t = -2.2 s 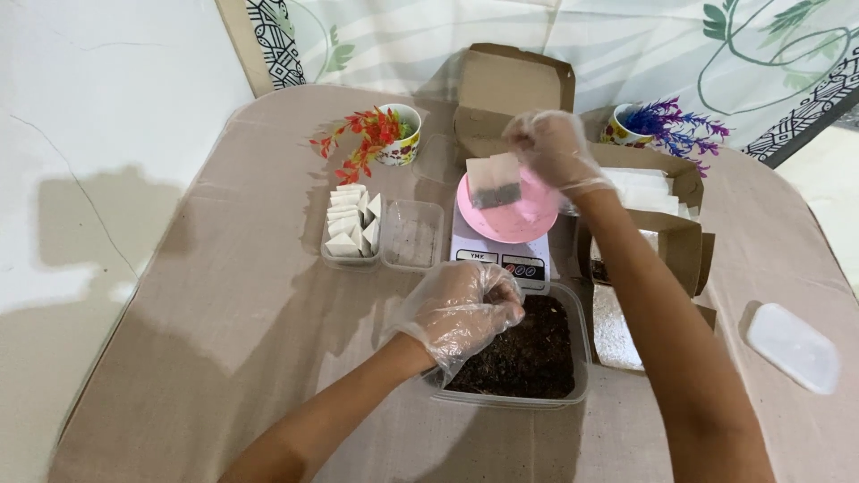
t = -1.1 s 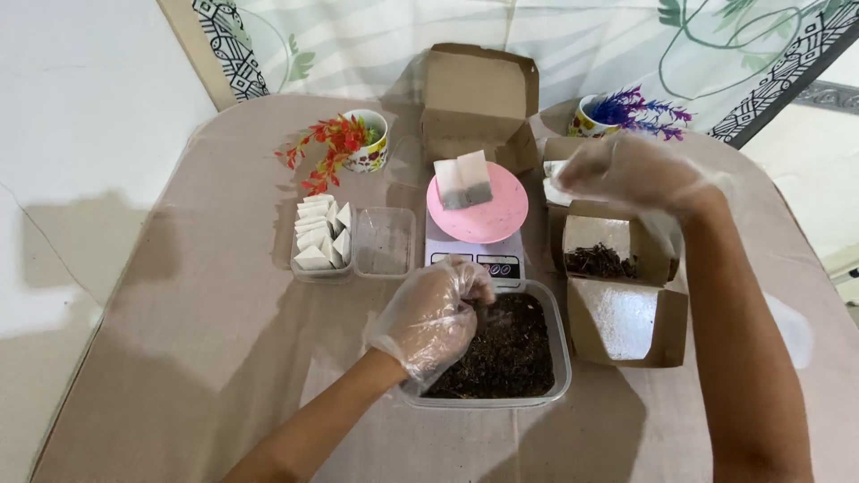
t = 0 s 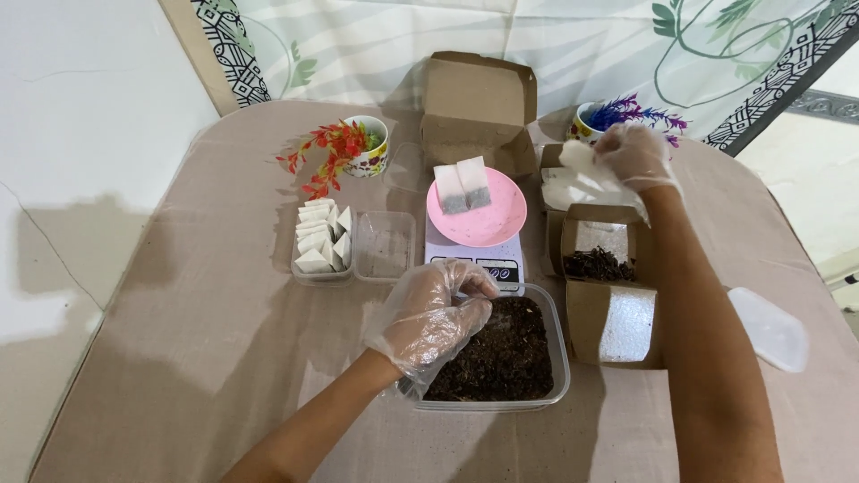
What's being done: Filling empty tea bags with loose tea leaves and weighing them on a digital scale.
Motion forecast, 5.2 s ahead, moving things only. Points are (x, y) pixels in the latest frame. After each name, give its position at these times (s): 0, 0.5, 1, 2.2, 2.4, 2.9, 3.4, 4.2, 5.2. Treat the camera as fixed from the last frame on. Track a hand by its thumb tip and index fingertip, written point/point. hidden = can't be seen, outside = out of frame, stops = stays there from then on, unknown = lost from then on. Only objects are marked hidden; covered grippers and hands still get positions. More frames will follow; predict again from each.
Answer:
white paper tea bag: (585, 165) (596, 142) (478, 254) (470, 265) (466, 263) (471, 266) (472, 275) (515, 241) (515, 248)
white paper tea bag: (585, 165) (598, 142) (484, 254) (507, 228) (579, 143) (593, 188) stops
left hand: (484, 302)/(491, 295) (490, 283)/(489, 273) (460, 254)/(449, 246) (435, 236)/(439, 242) (430, 232)/(434, 237) (451, 247)/(450, 249) (444, 246)/(442, 251) (502, 242)/(498, 238) (489, 239)/(488, 234)
right hand: (597, 156)/(590, 156) (613, 127)/(614, 115) (489, 231)/(490, 234) (523, 190)/(519, 194) (595, 144)/(601, 139) (603, 161)/(597, 157) (495, 271)/(476, 273) (526, 269)/(515, 259) (530, 275)/(522, 263)

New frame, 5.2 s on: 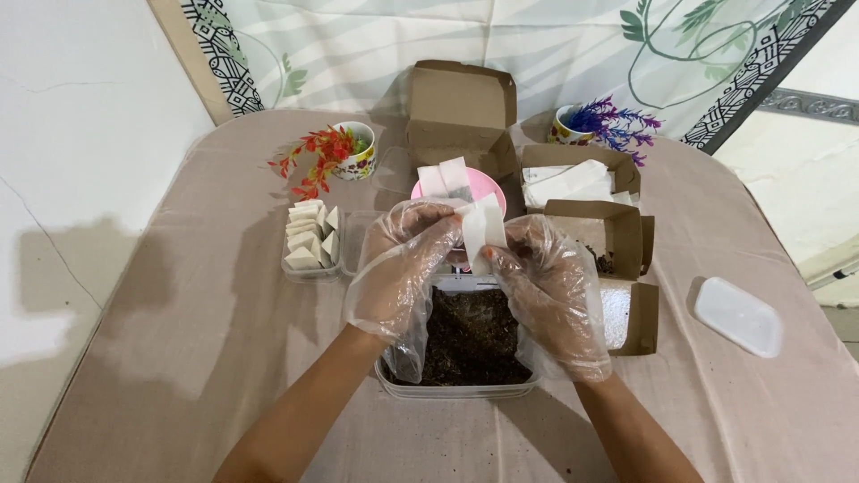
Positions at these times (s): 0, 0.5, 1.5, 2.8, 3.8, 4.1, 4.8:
white paper tea bag: (483, 232) (487, 232) (468, 248) (491, 237) stops
left hand: (457, 222)/(459, 220) (435, 219)/(428, 211) (470, 230)/(463, 238) (487, 261)/(480, 234) (483, 251)/(487, 247) (481, 248)/(481, 261) (487, 261)/(491, 249)
right hand: (498, 257)/(492, 247) (490, 244)/(503, 249) (482, 287)/(476, 275) (488, 262)/(489, 239) (484, 279)/(492, 239) (502, 254)/(501, 238) (503, 254)/(500, 251)

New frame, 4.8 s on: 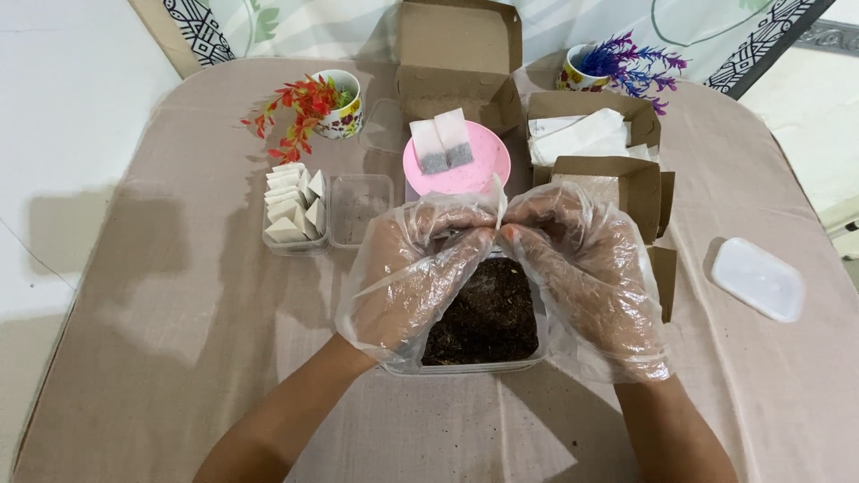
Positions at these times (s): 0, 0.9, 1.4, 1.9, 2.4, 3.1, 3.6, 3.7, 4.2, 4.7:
white paper tea bag: (501, 205) (505, 195) (510, 193) (506, 191) (511, 200) (510, 188) (507, 187) (507, 186) (503, 187) (493, 194)
left hand: (489, 236)/(493, 221) (498, 240)/(504, 226) (491, 232)/(493, 212) (491, 239)/(494, 219) (500, 241)/(503, 222) (494, 235)/(491, 223) (496, 235)/(494, 219) (493, 234)/(493, 214) (486, 234)/(483, 206) (480, 228)/(481, 211)
right hand: (508, 228)/(504, 224) (509, 221)/(511, 219) (506, 230)/(506, 230) (500, 234)/(507, 206) (522, 219)/(516, 208) (512, 229)/(510, 215) (502, 226)/(505, 219) (508, 223)/(510, 217) (495, 244)/(497, 215) (501, 230)/(510, 216)

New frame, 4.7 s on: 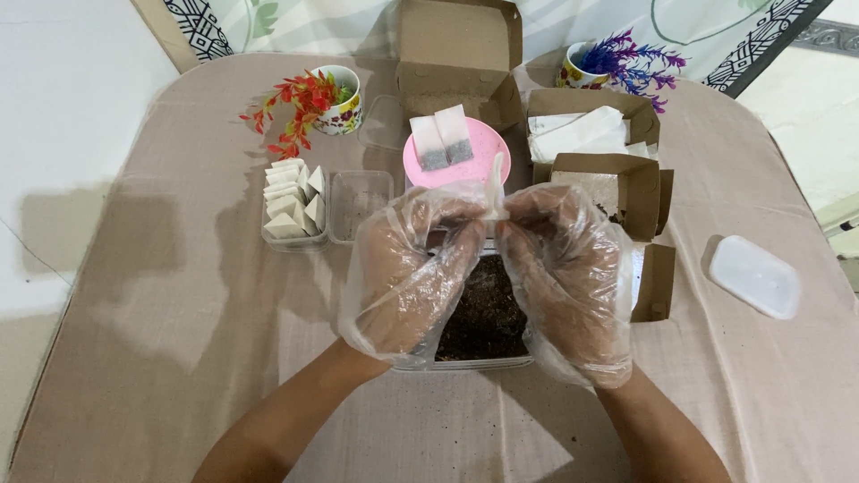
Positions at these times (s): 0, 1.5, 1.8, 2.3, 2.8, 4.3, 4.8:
white paper tea bag: (495, 190) (499, 216) (502, 212) (513, 214) (513, 215) (482, 188) (474, 183)
left hand: (482, 225)/(483, 208) (493, 234)/(496, 219) (491, 232)/(499, 238) (506, 242)/(511, 223) (478, 221)/(502, 210) (464, 194)/(477, 187) (460, 191)/(471, 186)
right hand: (502, 228)/(512, 213) (506, 234)/(518, 218) (518, 232)/(517, 217) (515, 239)/(524, 218) (506, 232)/(521, 206) (540, 219)/(511, 223) (456, 279)/(461, 286)

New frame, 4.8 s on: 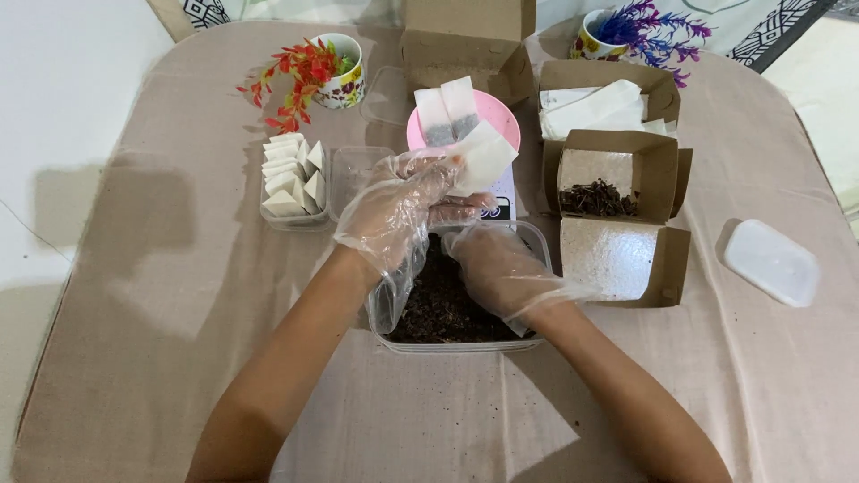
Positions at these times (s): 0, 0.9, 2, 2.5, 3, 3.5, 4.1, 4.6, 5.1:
white paper tea bag: (482, 158) (487, 161) (489, 159) (489, 164) (489, 171) (491, 169) (489, 173) (489, 175) (489, 182)
left hand: (466, 167)/(478, 162) (476, 159)/(471, 165) (473, 157)/(472, 159) (469, 163)/(472, 175) (468, 177)/(473, 191) (471, 174)/(473, 185) (470, 184)/(471, 186) stops
right hand: (461, 260)/(465, 268) (485, 277)/(480, 275) (496, 266)/(494, 259) (472, 271)/(477, 263) (483, 264)/(486, 269) (506, 269)/(498, 269) (486, 273)/(480, 269) (483, 260)/(484, 268) (507, 253)/(490, 247)

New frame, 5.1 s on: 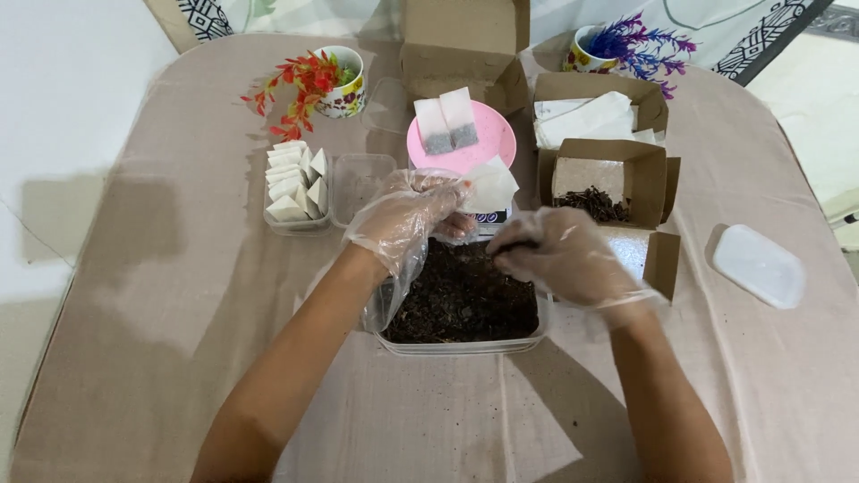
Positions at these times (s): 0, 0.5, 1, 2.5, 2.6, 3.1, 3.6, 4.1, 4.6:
white paper tea bag: (487, 186) (483, 214) (491, 239) (468, 225) (466, 222) (466, 222) (458, 217) (480, 239) (483, 242)
left hand: (470, 191)/(471, 195) (463, 215)/(467, 218) (488, 240)/(484, 248) (453, 230)/(459, 232) (449, 226)/(456, 227) (446, 223)/(450, 225) (444, 221)/(449, 221) (482, 242)/(473, 250) (476, 245)/(477, 247)
right hand: (505, 255)/(489, 249) (533, 231)/(519, 225) (524, 232)/(512, 221) (511, 259)/(498, 260) (500, 270)/(498, 273) (470, 288)/(483, 282) (492, 261)/(479, 254) (501, 227)/(498, 224) (517, 233)/(504, 228)

